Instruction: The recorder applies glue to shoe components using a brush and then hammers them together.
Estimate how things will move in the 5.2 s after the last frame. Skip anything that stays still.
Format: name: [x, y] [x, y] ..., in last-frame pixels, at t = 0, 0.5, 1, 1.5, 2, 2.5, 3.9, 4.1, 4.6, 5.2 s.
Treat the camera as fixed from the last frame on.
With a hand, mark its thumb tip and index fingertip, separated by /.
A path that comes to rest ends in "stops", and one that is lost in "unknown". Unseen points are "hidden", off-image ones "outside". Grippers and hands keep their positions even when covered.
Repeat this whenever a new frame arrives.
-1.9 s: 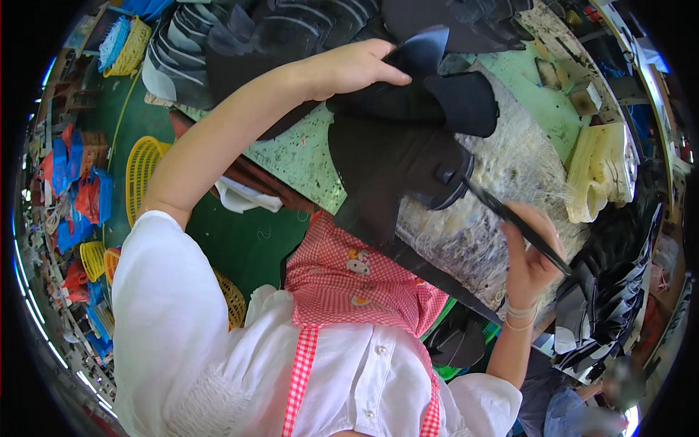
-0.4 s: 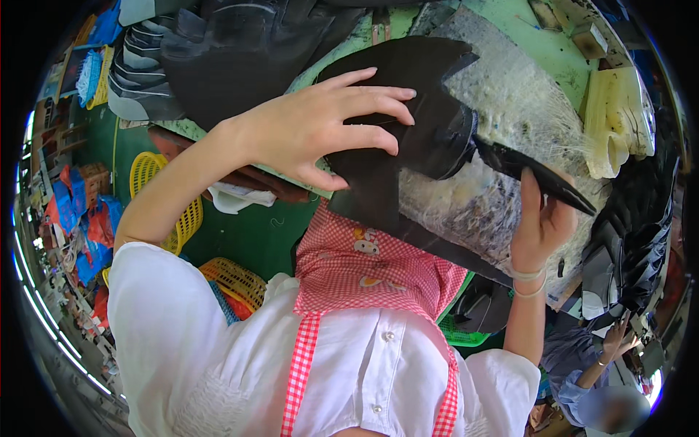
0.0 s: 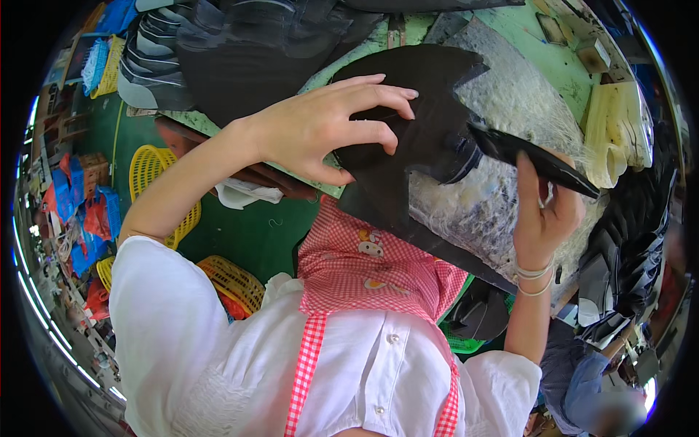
black glue brush: [532, 158] [530, 55] [423, 251] [631, 175] [590, 158] [510, 70] [627, 173] [623, 169] [623, 169] hidden
black shoe vamp piece: [413, 115] [401, 128] [398, 127] [430, 87] [415, 42] [404, 42] outside stops
black shoe vamp piece: [442, 166] [442, 166] [442, 166] [454, 153] [460, 74] [446, 75] hidden hidden hidden hidden
cream cone-shaped cap: hidden hidden hidden hidden hidden hidden hidden hidden [675, 192] [652, 179]
left hand: [341, 169]/[383, 149] [349, 179]/[379, 141] [347, 171]/[378, 139] [376, 105]/[408, 95] [399, 28]/[402, 26] [404, 27]/[402, 21] [502, 55]/[494, 2] [521, 67]/[529, 35] [571, 97]/[583, 92] [616, 136]/[639, 107]
right hand: [519, 162]/[524, 156] [526, 67]/[537, 79] [435, 248]/[428, 233] [628, 178]/[632, 166] [581, 153]/[580, 149] [516, 86]/[513, 71] [646, 165]/[648, 149] [624, 161]/[642, 144] [671, 195]/[673, 166] unknown

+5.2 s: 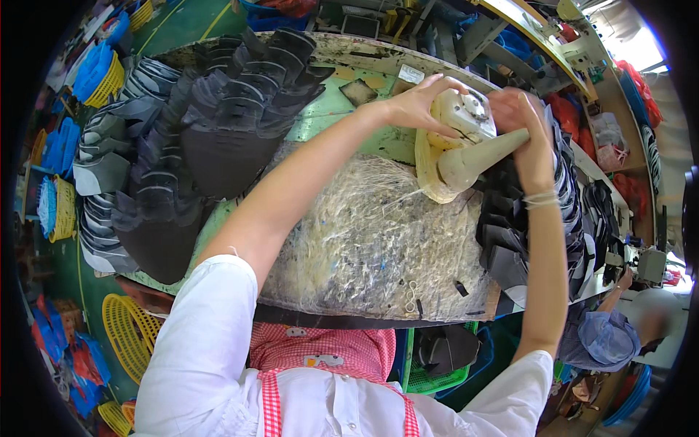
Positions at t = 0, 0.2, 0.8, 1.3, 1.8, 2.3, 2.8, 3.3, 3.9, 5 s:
yellowed plastic glue pot: [453, 137] [450, 137] [422, 121] [409, 84] [408, 103] [430, 107] [460, 95] stops
cream cone-shaped cap: [477, 158] [461, 164] [451, 121] [404, 35] [395, 52] [415, 59] [450, 65] stops
glue-encrusted work mat: [369, 238] [369, 238] [369, 238] [369, 238] [369, 238] [369, 238] [369, 238] [369, 238] [274, 227] [159, 393]
small gray lump of dried glue: hidden hidden [456, 213] [439, 240] hidden hidden hidden hidden hidden [230, 290]
left hand: [452, 140]/[467, 93] [454, 136]/[462, 94] [418, 112]/[406, 71] [394, 64]/[365, 63] [384, 78]/[361, 91] [407, 86]/[376, 98] [456, 92]/[421, 108] [302, 345]/[304, 351] [201, 384]/[191, 312] [165, 390]/[164, 391]
right hand: [514, 100]/[506, 104] [493, 104]/[481, 131] [449, 212]/[459, 199] [434, 238]/[442, 225] [448, 105]/[446, 96] [437, 107]/[434, 100] [492, 84]/[493, 82] [517, 222]/[531, 200] [516, 219]/[517, 202] [229, 293]/[219, 289]

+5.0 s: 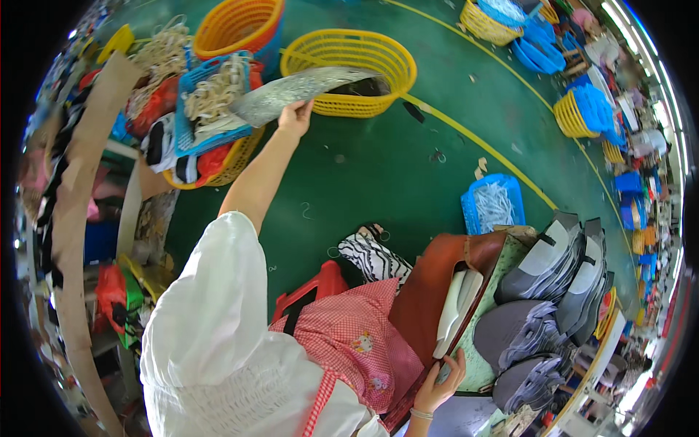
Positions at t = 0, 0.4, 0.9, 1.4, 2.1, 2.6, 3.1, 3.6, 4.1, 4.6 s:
glue-encrusted work mat: [300, 91] [317, 92] [350, 94] [350, 94] [350, 94] [350, 94] [350, 94] hidden hidden hidden
small gray lump of dried glue: [443, 374] hidden hidden hidden hidden [477, 347] hidden hidden hidden hidden
blue basket of white strips: [494, 205] [494, 205] [494, 205] [494, 204] [477, 200] [450, 148] [541, 110] outside [219, 435] outside
left hand: [300, 101]/[299, 97] [311, 102]/[310, 101] [382, 130]/[384, 132] [479, 195]/[469, 203] [443, 202]/[435, 205] [385, 135]/[384, 138] [398, 58]/[415, 69] outside/[482, 433] outside/[252, 433] outside/[297, 428]
right hand: [438, 365]/[445, 359] [458, 363]/[460, 359] [462, 366]/[463, 366] [463, 366]/[464, 365] [458, 359]/[459, 357] [474, 334]/[482, 335] [478, 413]/[488, 414] outside [127, 378]/[135, 380] [173, 378]/[181, 381]

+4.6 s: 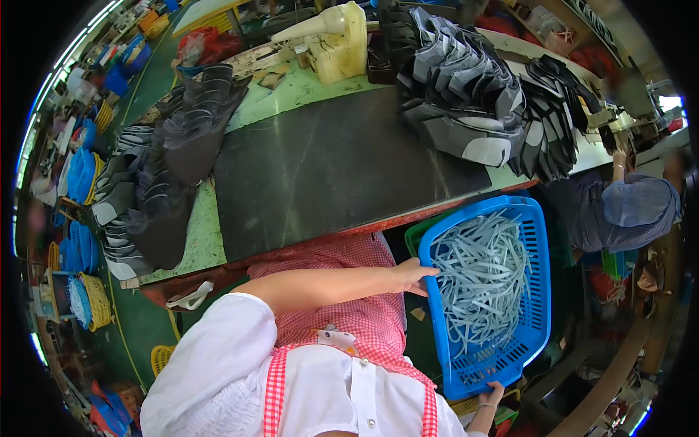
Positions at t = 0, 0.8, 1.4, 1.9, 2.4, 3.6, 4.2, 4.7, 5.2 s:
blue basket of white strips: [486, 293] [475, 290] [467, 264] stops
stack of black and gray heel pieces: [461, 68] [461, 68] [461, 68] [454, 72] [499, 53] [281, 150] stops
stack of black and gray heel pieces: [464, 133] [464, 133] [464, 133] [464, 133] [464, 133] [452, 74] [463, 57] [449, 85] [443, 89]
left hand: [440, 267]/[436, 270] [414, 277]/[407, 279] [331, 70]/[302, 44] [398, 93]/[379, 72] [517, 77]/[519, 57] [456, 114]/[489, 88] [424, 39]/[435, 1] [427, 106]/[463, 87] [445, 144]/[466, 140]
right hand: [491, 381]/[496, 367] [521, 360]/[518, 357] [528, 206]/[533, 192] [511, 112]/[520, 109] [538, 106]/[526, 103] [514, 125]/[500, 123] [489, 123]/[489, 117] [498, 116]/[500, 117] [515, 105]/[525, 104]

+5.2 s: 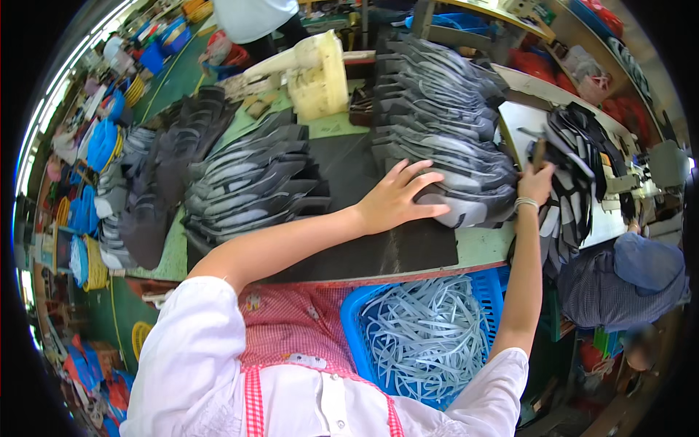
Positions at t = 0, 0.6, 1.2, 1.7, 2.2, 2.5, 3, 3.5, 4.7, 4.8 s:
yellowed plastic glue pot: [317, 80] [317, 80] [317, 80] [334, 74] [319, 72] stops
cream cone-shaped cap: [289, 59] [289, 59] [289, 59] [318, 58] [282, 62] stops
stack of black and gray heel pieces: [253, 184] [253, 184] [273, 197] [245, 172] stops
stack of black and gray heel pieces: [442, 137] [449, 120] stops
wooden-handled hammer: [538, 156] [414, 243] [397, 242] stops
single black and gray heel piece: [273, 249] [273, 249] [276, 257] [223, 224] stops
left hand: [423, 208]/[447, 209] [256, 190]/[267, 175] [251, 147]/[248, 130] [263, 103]/[265, 85] [294, 286]/[285, 222] [281, 292]/[261, 229] [222, 225]/[215, 194] [173, 161]/[161, 140] [265, 321]/[248, 250] [250, 275]/[242, 217]
right hand: [529, 162]/[541, 162] [433, 252]/[433, 232] [362, 119]/[371, 99] [358, 82]/[379, 67] [323, 132]/[293, 139] [304, 195]/[283, 183] [218, 288]/[219, 260] [181, 214]/[177, 194] [277, 224]/[251, 212] [234, 284]/[227, 269]

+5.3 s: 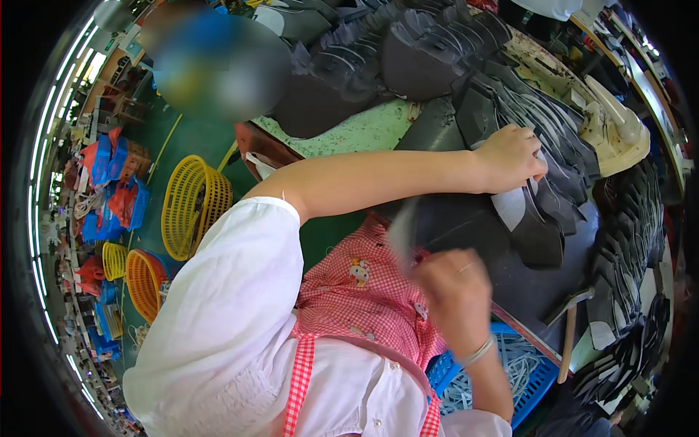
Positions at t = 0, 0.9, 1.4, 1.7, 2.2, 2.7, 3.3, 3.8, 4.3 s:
stack of black and gray heel pieces: [530, 147] [530, 208] stops
wooden-handled hammer: [570, 324] [570, 324] [570, 324] [572, 314] [519, 323] [532, 317] [510, 308] [514, 306] [484, 298]
single black and gray heel piece: [406, 235] [454, 265] [452, 262] [447, 265] [446, 265] [447, 263] [446, 268] [443, 269] [437, 260]
left hand: [530, 184]/[535, 176] [464, 239]/[490, 234] [490, 267]/[496, 252] [492, 276]/[498, 268] [489, 271]/[498, 270] [483, 269]/[493, 268] [472, 264]/[485, 260] [459, 260]/[468, 257] [448, 249]/[455, 245]
right hand: [431, 278]/[437, 270] [499, 281]/[505, 276] [552, 285]/[556, 279] [569, 314]/[586, 302] [505, 322]/[514, 312] [518, 303]/[519, 303] [500, 299]/[511, 300] [489, 295]/[500, 296] [470, 294]/[479, 289]

